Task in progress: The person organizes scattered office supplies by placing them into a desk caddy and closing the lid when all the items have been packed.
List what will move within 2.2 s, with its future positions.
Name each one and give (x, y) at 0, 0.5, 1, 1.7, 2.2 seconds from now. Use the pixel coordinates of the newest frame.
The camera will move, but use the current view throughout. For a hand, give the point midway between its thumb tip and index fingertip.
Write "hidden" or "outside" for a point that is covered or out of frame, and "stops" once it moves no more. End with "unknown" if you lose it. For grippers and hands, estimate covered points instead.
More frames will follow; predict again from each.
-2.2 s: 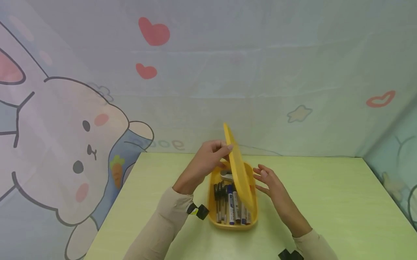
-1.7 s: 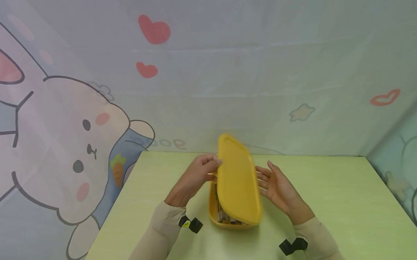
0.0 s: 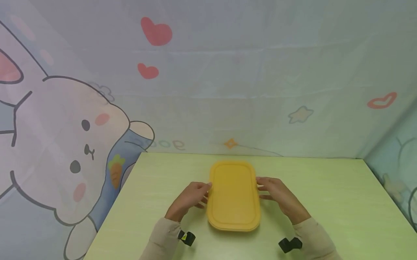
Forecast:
left hand: (211, 184) (213, 185) (212, 184) (230, 181) (228, 181)
right hand: (251, 176) (249, 177) (248, 177) (233, 181) (233, 181)

